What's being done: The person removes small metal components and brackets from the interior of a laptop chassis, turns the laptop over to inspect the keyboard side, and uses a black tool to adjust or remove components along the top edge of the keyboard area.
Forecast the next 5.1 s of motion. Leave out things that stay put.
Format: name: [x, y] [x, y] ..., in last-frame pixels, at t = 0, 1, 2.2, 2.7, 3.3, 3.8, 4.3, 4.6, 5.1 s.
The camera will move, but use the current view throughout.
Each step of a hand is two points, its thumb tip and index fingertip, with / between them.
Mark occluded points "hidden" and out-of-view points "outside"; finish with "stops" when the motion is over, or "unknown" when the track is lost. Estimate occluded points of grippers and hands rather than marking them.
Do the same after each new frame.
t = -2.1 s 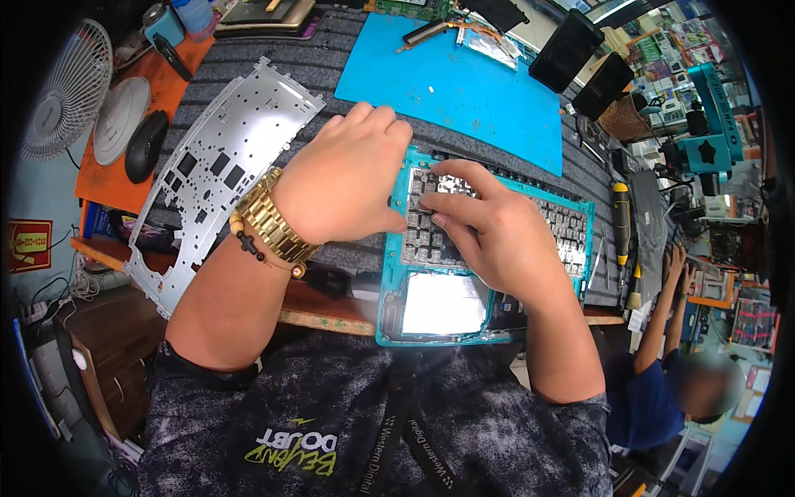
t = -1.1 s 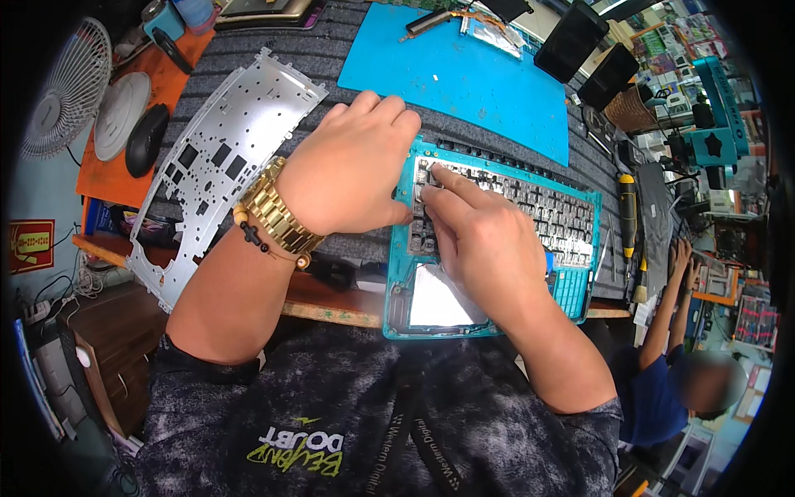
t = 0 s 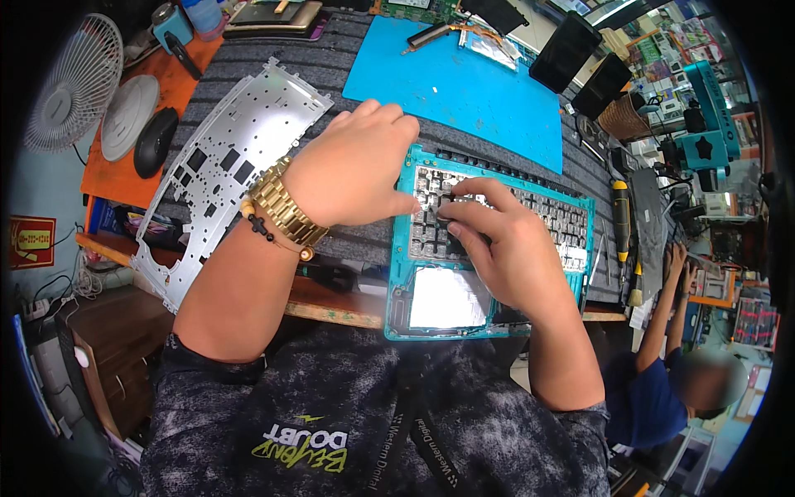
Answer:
left hand: [404, 203]/[401, 144] [403, 172]/[402, 140] [387, 222]/[411, 136] [383, 223]/[415, 144] [380, 226]/[408, 131] stops
right hand: [455, 227]/[448, 216] [453, 227]/[451, 210] [449, 242]/[441, 223] [443, 241]/[438, 225] [442, 235]/[440, 221] [464, 224]/[450, 207] [463, 252]/[456, 237] stops

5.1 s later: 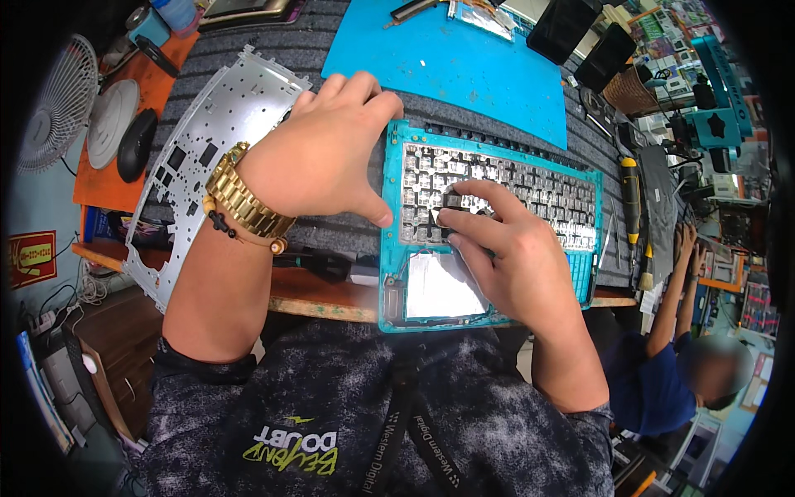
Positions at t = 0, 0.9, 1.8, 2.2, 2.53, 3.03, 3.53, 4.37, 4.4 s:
black and blue utility knife: hidden hidden [517, 256] [510, 256] [515, 250] [534, 230] [511, 249] [478, 268] [478, 268]
right hand: [458, 238]/[450, 223] [456, 226]/[450, 211] [470, 257]/[463, 238] [468, 256]/[459, 233] [471, 254]/[464, 239] [486, 245]/[475, 225] [480, 246]/[472, 224] [457, 264]/[448, 241] [456, 265]/[446, 241]

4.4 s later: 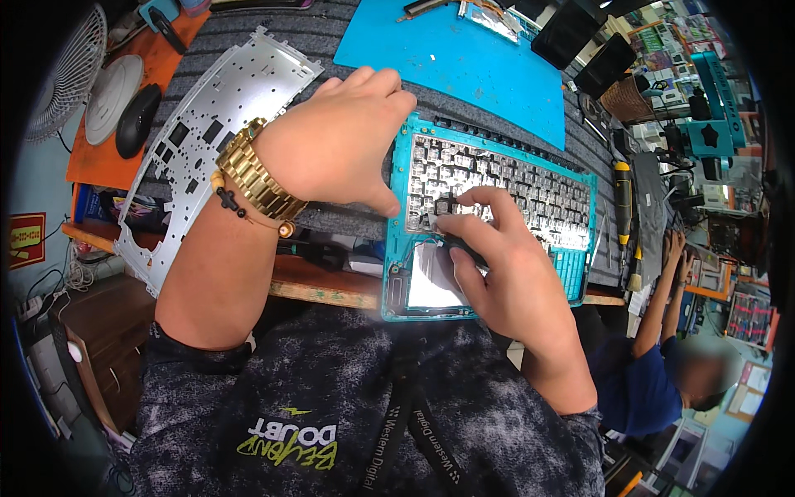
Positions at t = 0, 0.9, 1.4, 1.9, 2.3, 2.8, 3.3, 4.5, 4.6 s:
black and blue utility knife: [478, 258] hidden hidden hidden hidden hidden hidden [527, 226] [534, 221]
left hand: [377, 201]/[402, 105] [371, 206]/[401, 107] [374, 207]/[406, 102] [381, 204]/[395, 119] [380, 204]/[394, 119] [379, 205]/[402, 112] [378, 207]/[402, 109] [381, 202]/[411, 95] [378, 194]/[411, 94]
right hand: [456, 254]/[447, 230] [450, 259]/[438, 229] [438, 255]/[432, 222] [445, 250]/[437, 225] [448, 246]/[436, 223] [440, 252]/[436, 223] [445, 244]/[442, 229] [505, 224]/[489, 177] [512, 219]/[499, 167]

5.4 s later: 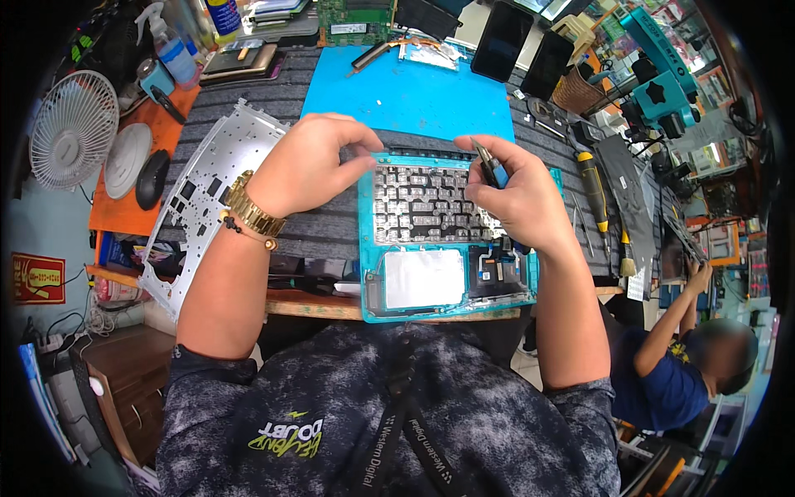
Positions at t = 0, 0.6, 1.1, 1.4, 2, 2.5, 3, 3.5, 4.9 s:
black and blue utility knife: [496, 178] [504, 179] [502, 174] [503, 176] [512, 179] [559, 193] [526, 185] [574, 229] [602, 227]
left hand: [369, 162]/[373, 149] [377, 163]/[374, 154] [381, 164]/[380, 157] [381, 166]/[380, 159] [386, 171]/[382, 166] [402, 163]/[400, 155] [439, 180]/[452, 166] [397, 148]/[386, 148] [341, 277]/[358, 261]
right hand: [469, 185]/[457, 148] [478, 182]/[457, 138] [480, 178]/[462, 136] [480, 175]/[464, 138] [487, 174]/[471, 132] [523, 170]/[502, 118] [478, 155]/[471, 132] [570, 193]/[574, 159] [587, 222]/[600, 200]

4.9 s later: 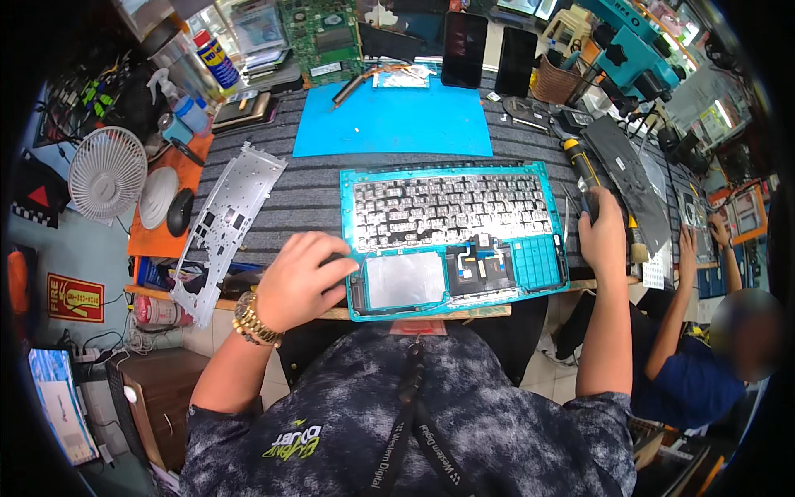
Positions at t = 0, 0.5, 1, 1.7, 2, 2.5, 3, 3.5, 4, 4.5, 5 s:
teal laptop top case with keyboard: [453, 237] [441, 235] [416, 215] [422, 88] [423, 82] [421, 80] [418, 80] [414, 77] [416, 82] [434, 86] [426, 93]
black and blue utility knife: [591, 211] [593, 228] stops
left hand: [339, 285]/[349, 269] [325, 281]/[330, 268] [282, 239]/[288, 224] [302, 108]/[296, 85] [322, 119]/[312, 85] [326, 120]/[315, 87] [329, 118]/[319, 89] [331, 118]/[319, 88] [333, 118]/[321, 86] [317, 114]/[310, 92] [248, 94]/[258, 85]
right hand: [588, 212]/[597, 186] [560, 256]/[565, 243] [552, 233]/[546, 218] [588, 92]/[559, 99] [561, 70]/[540, 83] [383, 114]/[371, 110] [403, 98]/[380, 92] [433, 97]/[399, 97] [568, 96]/[569, 94] [542, 97]/[529, 102] [535, 98]/[522, 105]

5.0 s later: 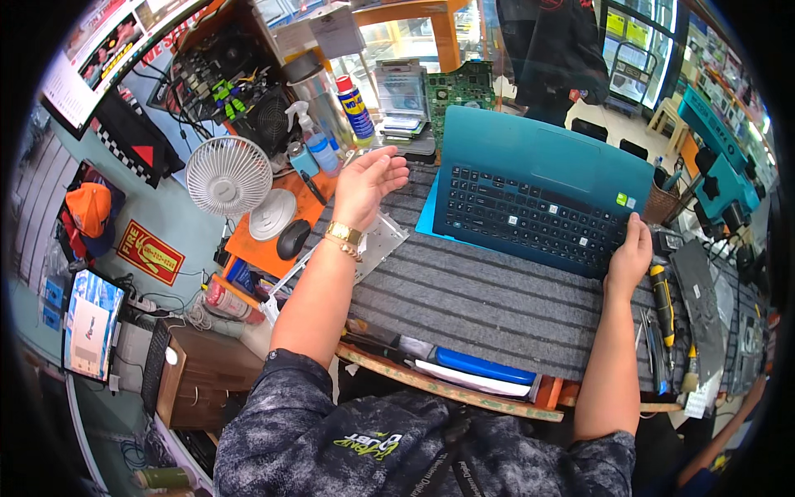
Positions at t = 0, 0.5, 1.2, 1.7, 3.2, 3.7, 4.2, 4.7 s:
left hand: [383, 155]/[393, 148] [414, 183]/[417, 150] [425, 193]/[425, 160] [420, 191]/[421, 162] [349, 153]/[356, 149] [353, 158]/[357, 150] [353, 159]/[355, 153] [351, 152]/[355, 151]

